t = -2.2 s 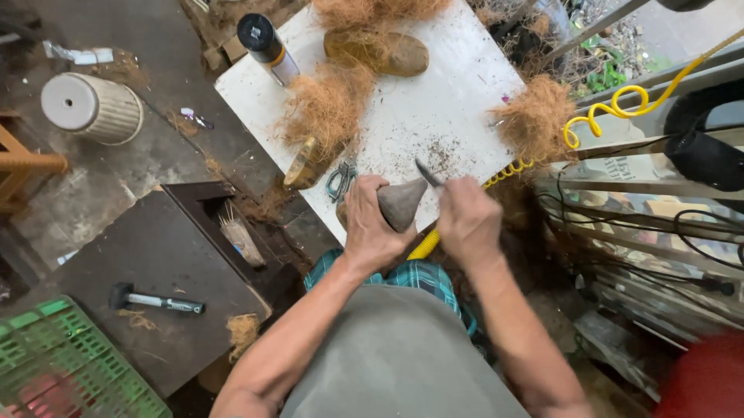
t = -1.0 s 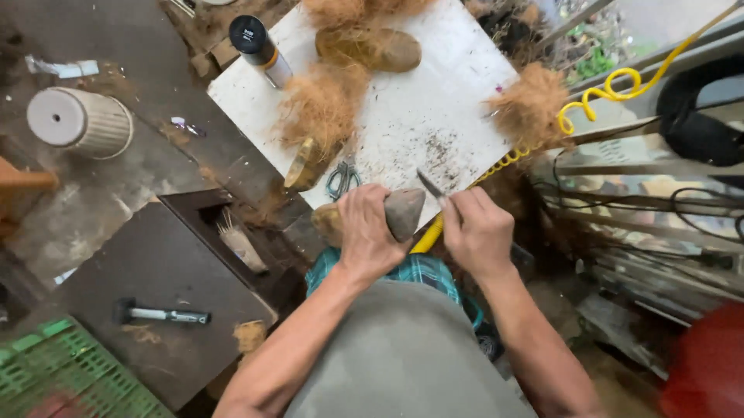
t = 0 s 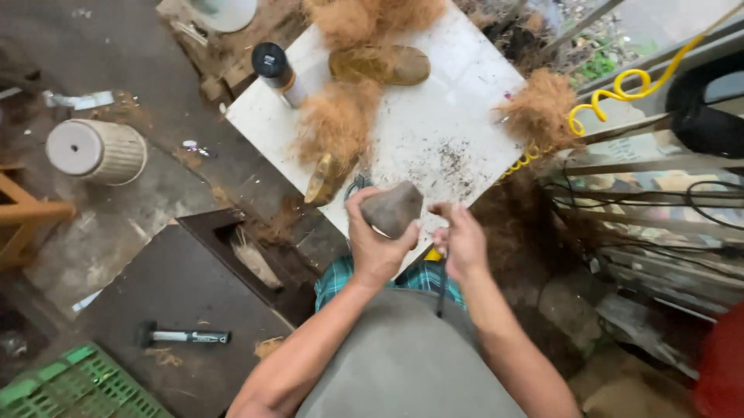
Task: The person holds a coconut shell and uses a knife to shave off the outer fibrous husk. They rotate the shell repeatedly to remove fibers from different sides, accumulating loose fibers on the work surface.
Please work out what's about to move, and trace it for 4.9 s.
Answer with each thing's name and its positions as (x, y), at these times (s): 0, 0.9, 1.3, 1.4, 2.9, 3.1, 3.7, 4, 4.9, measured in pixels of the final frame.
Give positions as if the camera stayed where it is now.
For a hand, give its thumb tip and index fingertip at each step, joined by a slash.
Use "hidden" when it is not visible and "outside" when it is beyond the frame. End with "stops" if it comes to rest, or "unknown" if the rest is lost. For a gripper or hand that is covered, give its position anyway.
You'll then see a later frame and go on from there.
wooden shoe last with slotted toe: (393, 209) (410, 228) (415, 245) (416, 248) (398, 215) (397, 217) (411, 231) (409, 221) (443, 233)
black-handled knife: (443, 269) (467, 234) (442, 252) (442, 258) (444, 197) (419, 215) (531, 219) (434, 219) (504, 229)
left hand: (417, 225)/(373, 191) (376, 258)/(383, 206) (392, 315)/(419, 261) (393, 278)/(417, 265) (387, 241)/(396, 189) (389, 249)/(400, 190) (399, 254)/(409, 192) (403, 246)/(404, 178) (450, 244)/(433, 213)
right hand: (455, 207)/(439, 207) (492, 175)/(453, 192) (448, 183)/(415, 204) (432, 183)/(417, 202) (459, 208)/(451, 204) (436, 215)/(428, 215) (457, 217)/(445, 219) (449, 218)/(443, 221) (492, 190)/(494, 188)

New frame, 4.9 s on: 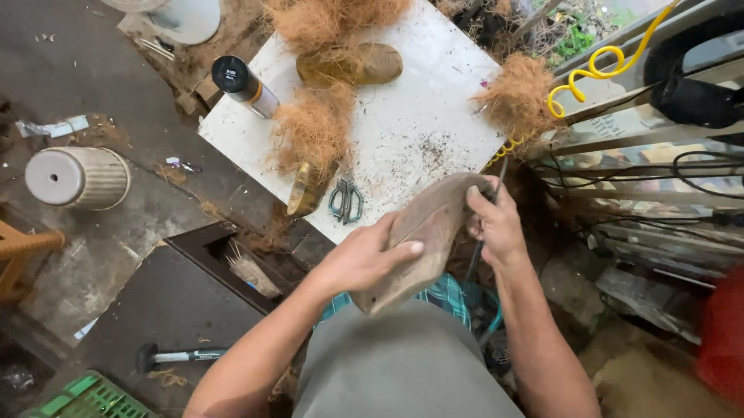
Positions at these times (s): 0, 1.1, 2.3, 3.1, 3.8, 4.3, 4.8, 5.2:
wooden shoe last with slotted toe: (423, 238) (451, 232) (461, 256) (465, 256) (454, 254) (442, 242) (447, 243) (453, 243)
black-handled knife: (486, 226) (516, 200) (478, 248) (482, 232) (507, 194) (525, 166) (504, 171) (496, 200)
left hand: (427, 252)/(410, 220) (448, 266)/(449, 221) (469, 291)/(462, 241) (460, 299)/(463, 256) (433, 292)/(445, 271) (427, 291)/(429, 246) (446, 294)/(430, 226) (446, 288)/(431, 220)
right hand: (470, 188)/(473, 185) (510, 165)/(509, 157) (495, 249)/(507, 258) (506, 231)/(517, 242) (526, 199)/(538, 218) (538, 178)/(531, 153) (530, 193)/(512, 167) (509, 211)/(491, 193)

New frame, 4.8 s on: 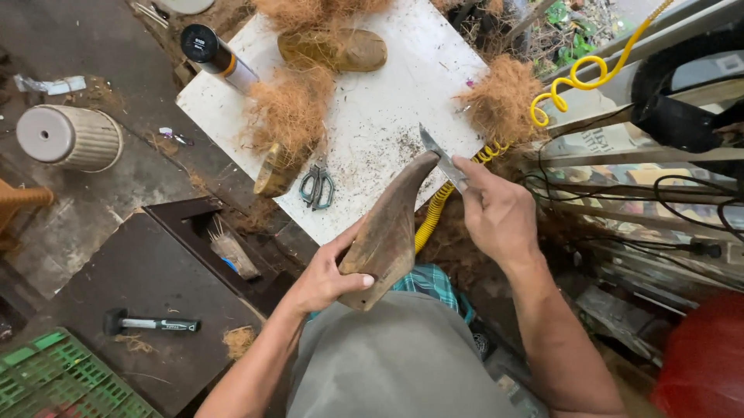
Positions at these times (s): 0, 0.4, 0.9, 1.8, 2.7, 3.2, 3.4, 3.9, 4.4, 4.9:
wooden shoe last with slotted toe: (386, 233) (393, 234) (396, 228) (382, 231) (366, 215) (381, 197) (388, 206) (400, 216) (385, 215) (371, 211)
black-handled knife: (448, 166) (442, 196) (461, 198) (448, 181) (465, 151) (456, 173) (457, 167) (444, 167) (454, 188) (415, 187)
left hand: (375, 284)/(373, 215) (378, 278)/(376, 210) (382, 280)/(383, 214) (363, 271)/(364, 216) (358, 253)/(356, 209) (339, 238)/(364, 207) (336, 249)/(366, 213) (357, 265)/(375, 214) (335, 254)/(349, 213) (336, 243)/(342, 221)
right hand: (472, 191)/(456, 163) (454, 209)/(436, 188) (472, 201)/(467, 175) (467, 191)/(449, 171) (472, 177)/(471, 150) (471, 193)/(469, 176) (471, 181)/(469, 175) (460, 192)/(456, 179) (473, 204)/(466, 188) (424, 204)/(424, 187)

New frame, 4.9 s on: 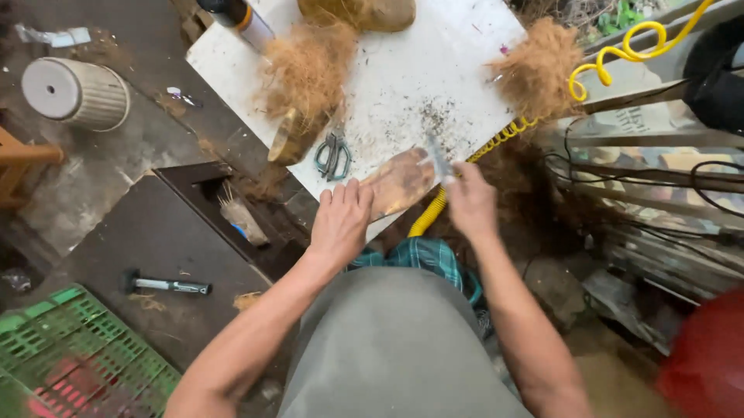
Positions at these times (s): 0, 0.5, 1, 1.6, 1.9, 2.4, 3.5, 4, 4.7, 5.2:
wooden shoe last with slotted toe: (393, 186) (381, 191) (381, 192) (385, 189) (386, 191) (384, 192) (388, 187) (392, 182) (400, 187) (437, 169)
black-handled knife: (441, 161) (408, 169) (394, 181) (389, 178) (403, 171) (395, 182) (391, 186) (372, 172) (471, 144) (480, 169)
left hand: (354, 217)/(362, 194) (354, 223)/(360, 191) (358, 234)/(363, 188) (364, 228)/(366, 198) (364, 230)/(368, 197) (366, 232)/(368, 201) (369, 223)/(373, 204) (371, 215)/(373, 204) (366, 245)/(377, 196) (440, 250)/(423, 177)
right hand: (449, 180)/(450, 162) (414, 182)/(412, 163) (404, 198)/(396, 178) (408, 205)/(395, 185) (418, 194)/(406, 172) (417, 204)/(400, 182) (400, 191)/(384, 175) (397, 197)/(377, 176) (471, 153)/(476, 137) (458, 138)/(459, 143)

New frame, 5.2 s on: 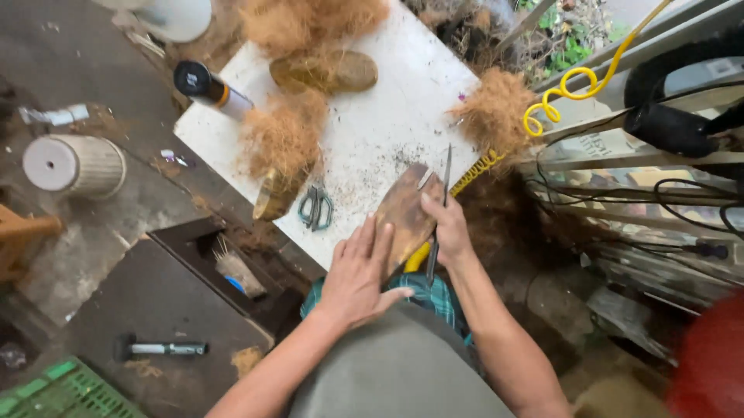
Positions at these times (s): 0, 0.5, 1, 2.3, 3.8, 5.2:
wooden shoe last with slotted toe: (403, 217) (391, 244) (413, 217) (327, 234) (306, 254) (263, 214)
black-handled knife: (441, 215) (452, 224) (462, 222) (368, 170) stops
clump of brown coconut fiber: (495, 113) (495, 113) (495, 113) (505, 106) (341, 199) (362, 243)
left hand: (415, 292)/(392, 225) (444, 165)/(444, 157) (372, 223)/(398, 216) (286, 265)/(347, 264) (307, 232)/(330, 212) (205, 143)/(276, 169)
right hand: (418, 189)/(421, 192) (434, 189)/(434, 188) (461, 171)/(452, 165) (512, 105)/(517, 83) (323, 191)/(330, 167) (332, 249)/(334, 231)

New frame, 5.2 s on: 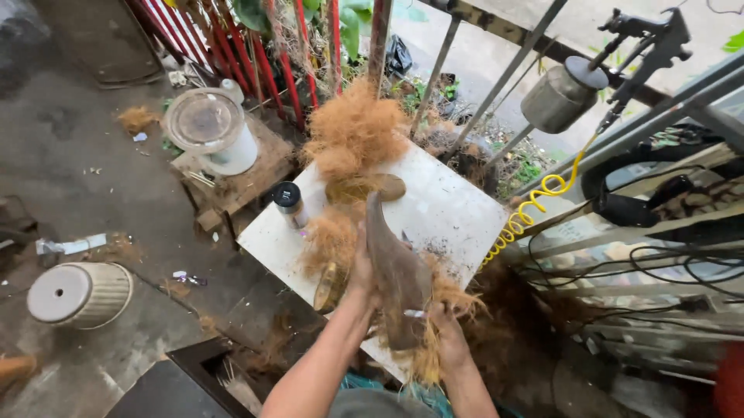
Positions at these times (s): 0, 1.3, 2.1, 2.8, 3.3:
wooden shoe last with slotted toe: (396, 274) (460, 214) (431, 220) (411, 250) (419, 299)
clump of brown coconut fiber: (442, 311) (498, 288) (474, 292) (456, 323) (461, 291)
left hand: (361, 225)/(402, 242) (457, 274)/(441, 255) (427, 204)/(434, 206) (398, 257)/(410, 241) (400, 277)/(424, 279)
right hand: (433, 308)/(424, 299) (481, 278)/(500, 264) (466, 297)/(492, 269) (421, 306)/(422, 282) (455, 299)/(466, 282)

